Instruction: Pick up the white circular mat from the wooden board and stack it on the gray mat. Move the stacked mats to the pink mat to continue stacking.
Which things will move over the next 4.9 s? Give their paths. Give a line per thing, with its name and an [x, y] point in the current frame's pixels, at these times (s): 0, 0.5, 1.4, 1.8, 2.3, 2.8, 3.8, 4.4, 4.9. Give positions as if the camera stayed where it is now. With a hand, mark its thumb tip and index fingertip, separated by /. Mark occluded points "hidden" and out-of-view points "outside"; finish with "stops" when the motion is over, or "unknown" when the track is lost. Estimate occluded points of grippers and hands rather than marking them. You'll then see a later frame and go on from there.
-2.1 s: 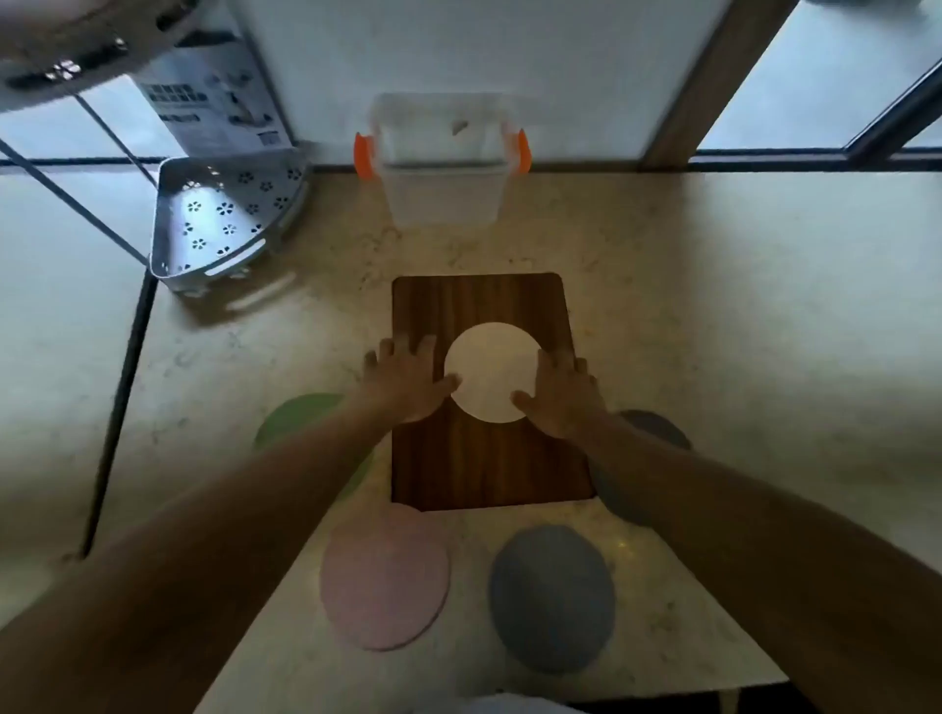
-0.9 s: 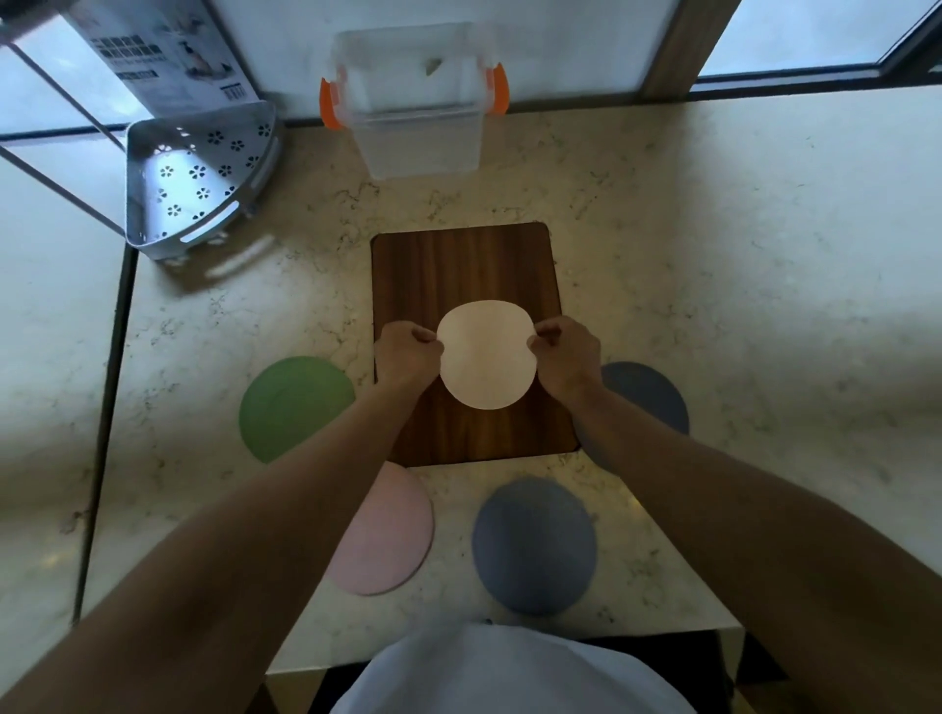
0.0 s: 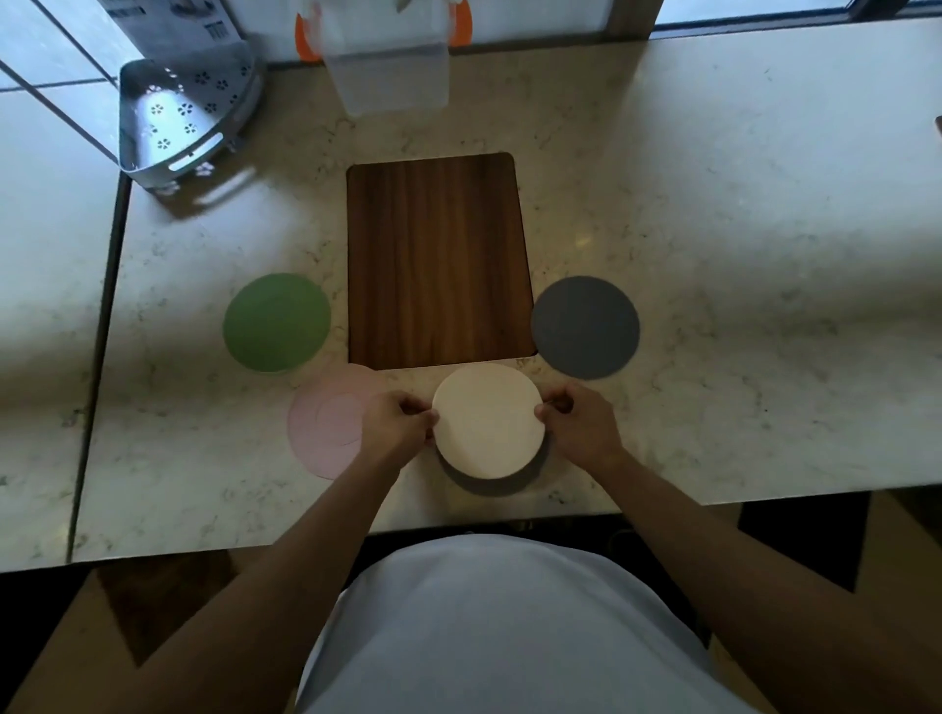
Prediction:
white round mat: [489, 421] [493, 437] [492, 435] [524, 393] [585, 327] [587, 323] [581, 329] [469, 370] [349, 411]
left hand: [432, 413]/[432, 410] [436, 432]/[436, 430] [443, 423]/[439, 420] [478, 372]/[479, 366] [534, 316]/[533, 307] [538, 308]/[534, 305] [530, 314]/[531, 312] [412, 361]/[411, 359] [296, 412]/[298, 406]
right hand: [539, 408]/[542, 402] [543, 426]/[549, 419] [543, 422]/[546, 430] [582, 385]/[584, 389] [638, 322]/[641, 324] [636, 313]/[640, 317] [625, 319]/[625, 321] [512, 354]/[514, 357] [396, 383]/[400, 385]

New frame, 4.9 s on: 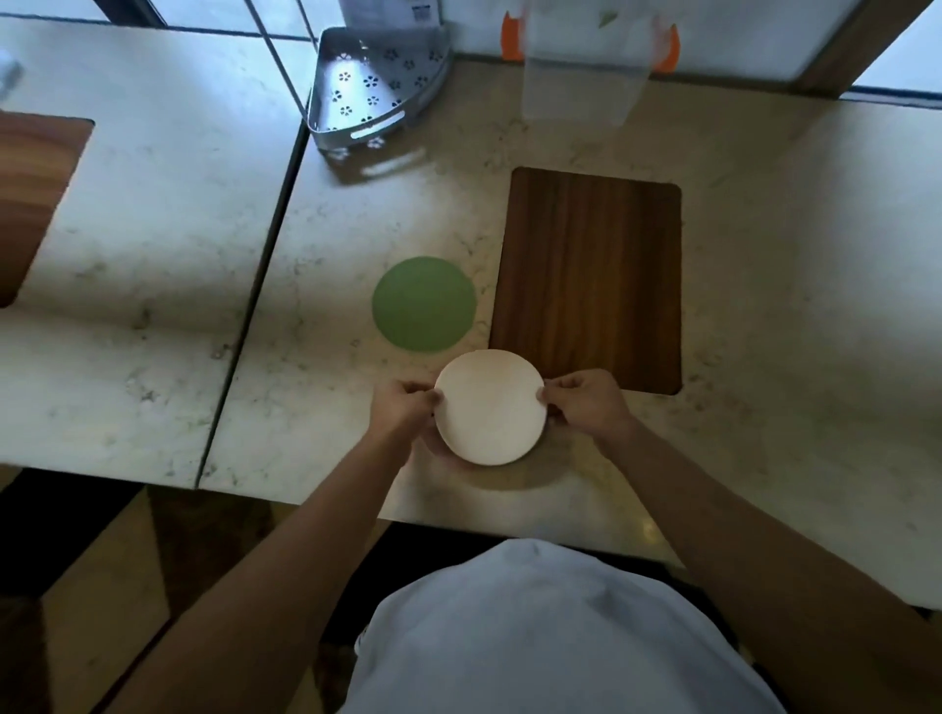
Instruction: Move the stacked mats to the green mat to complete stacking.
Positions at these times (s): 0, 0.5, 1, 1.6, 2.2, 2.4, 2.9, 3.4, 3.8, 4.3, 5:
white round mat: [490, 408] [470, 414] [471, 414] [474, 414] [475, 415] [476, 414] [454, 395] [443, 335] [418, 274] stops
left hand: [437, 397]/[440, 392] [416, 404]/[425, 397] [416, 407]/[430, 415] [420, 408]/[427, 419] [426, 407]/[429, 419] [433, 398]/[428, 408] [404, 385]/[403, 386] [392, 335]/[390, 337] [372, 278]/[371, 277] [368, 274]/[367, 272] [368, 282]/[372, 278]
right hand: [541, 391]/[542, 394] [521, 404]/[522, 409] [525, 404]/[525, 418] [525, 407]/[523, 417] [527, 403]/[531, 404] [528, 406]/[523, 410] [498, 370]/[507, 365] [480, 301]/[484, 306] [456, 248]/[456, 247] [457, 247]/[459, 247] [456, 253]/[455, 258]

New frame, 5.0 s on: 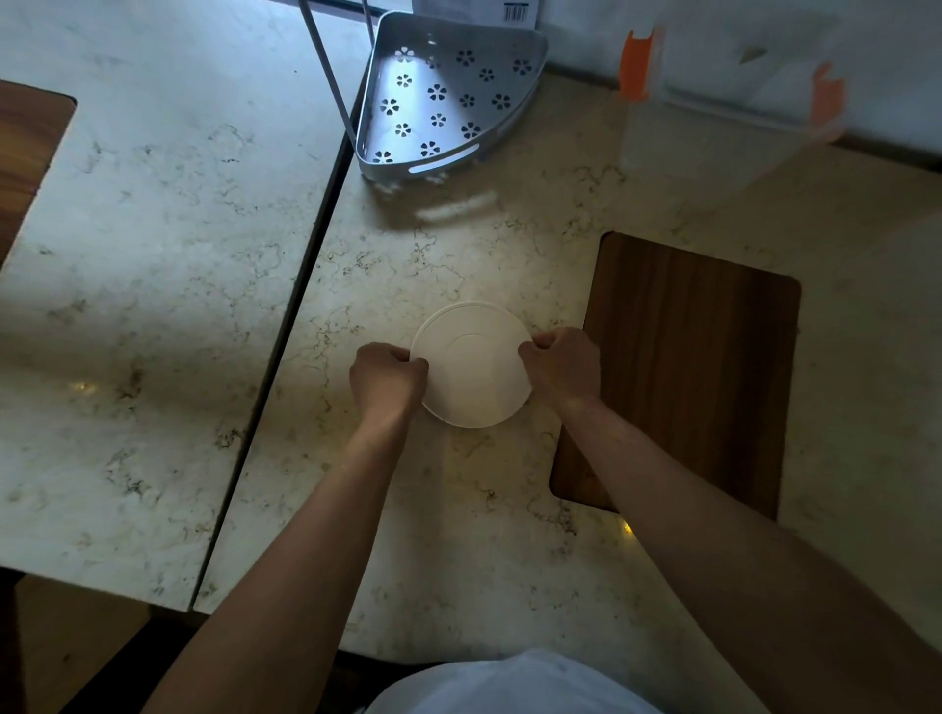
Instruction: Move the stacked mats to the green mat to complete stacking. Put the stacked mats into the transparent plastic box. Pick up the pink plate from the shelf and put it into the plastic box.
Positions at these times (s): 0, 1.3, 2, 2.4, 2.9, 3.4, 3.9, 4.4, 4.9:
white round mat: [473, 365] [680, 253] outside [748, 44] [736, 55] [743, 48] [781, 17] stops
left hand: [416, 372]/[422, 369] [629, 213]/[628, 211] outside [684, 32]/[687, 20] [676, 33]/[682, 19] [686, 15]/[685, 7] outside outside outside
right hand: [527, 344]/[523, 347] [751, 246]/[754, 248] [876, 0]/outside [808, 60]/[817, 44] [798, 57]/[804, 48] [813, 33]/[812, 34] [799, 7]/outside outside outside

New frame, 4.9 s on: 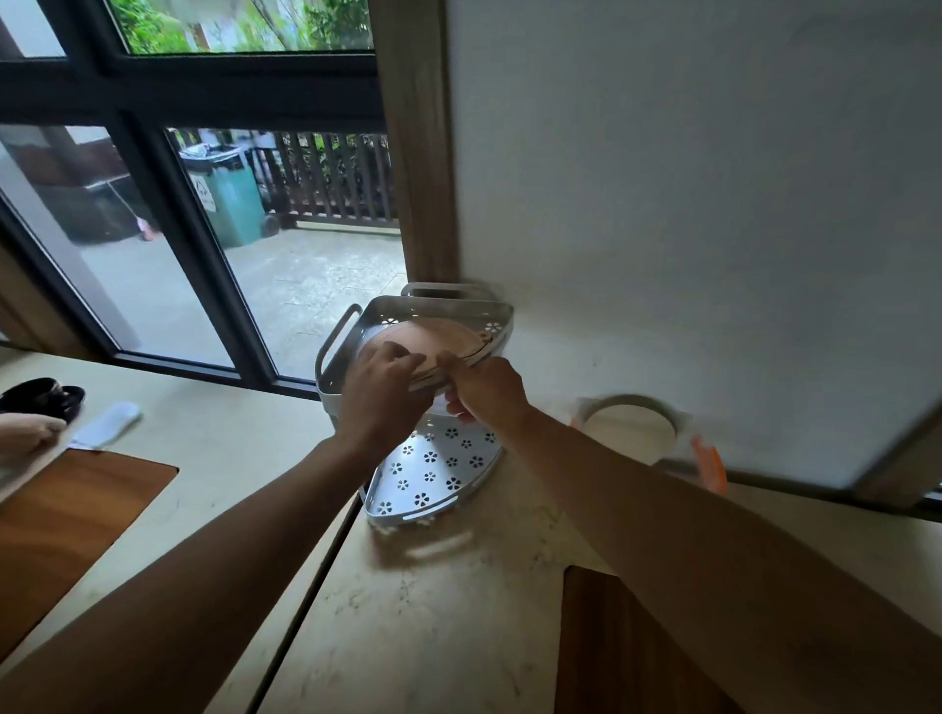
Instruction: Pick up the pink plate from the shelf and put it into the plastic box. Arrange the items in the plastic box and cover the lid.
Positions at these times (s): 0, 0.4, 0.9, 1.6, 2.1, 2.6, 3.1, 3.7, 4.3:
stack of pink lettered plates: [422, 346] [423, 345] [461, 331] [614, 464] [648, 502] [634, 527] [644, 454] [630, 416] [628, 438]
left hand: [429, 385]/[424, 359] [433, 374]/[439, 366] [463, 356]/[443, 336] [598, 447]/[610, 485] [627, 493]/[631, 485] [619, 506]/[621, 494] [621, 433]/[617, 432] [605, 396]/[605, 397] [599, 415]/[596, 406]
right hand: [439, 354]/[446, 383] [451, 355]/[449, 378] [465, 311]/[465, 333] [679, 439]/[707, 471] [730, 489]/[719, 484] [691, 500]/[686, 492] [709, 434]/[706, 439] [680, 398]/[678, 398] [676, 420]/[683, 420]

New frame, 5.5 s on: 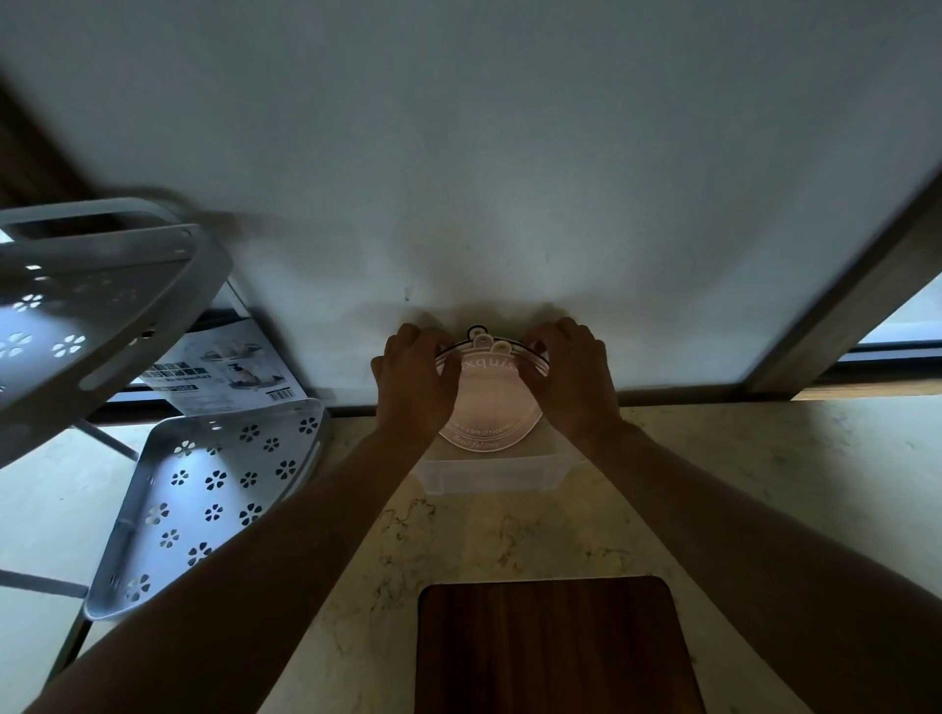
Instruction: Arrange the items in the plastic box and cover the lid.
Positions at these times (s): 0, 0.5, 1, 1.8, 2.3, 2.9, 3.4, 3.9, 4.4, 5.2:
left hand: [452, 353]/[450, 346] [465, 343]/[468, 338] [465, 342]/[470, 338] [467, 347]/[473, 338] [463, 350]/[461, 338] [442, 362]/[444, 343] [443, 364]/[447, 347] [443, 374]/[442, 349] [440, 369]/[444, 350] [438, 363]/[436, 351]
right hand: [520, 361]/[528, 345] [499, 344]/[501, 339] [489, 339]/[489, 332] [479, 335]/[483, 321] [529, 370]/[526, 339] [524, 364]/[527, 340] [527, 365]/[525, 341] [524, 368]/[526, 349] [526, 371]/[525, 349] [525, 361]/[531, 341]

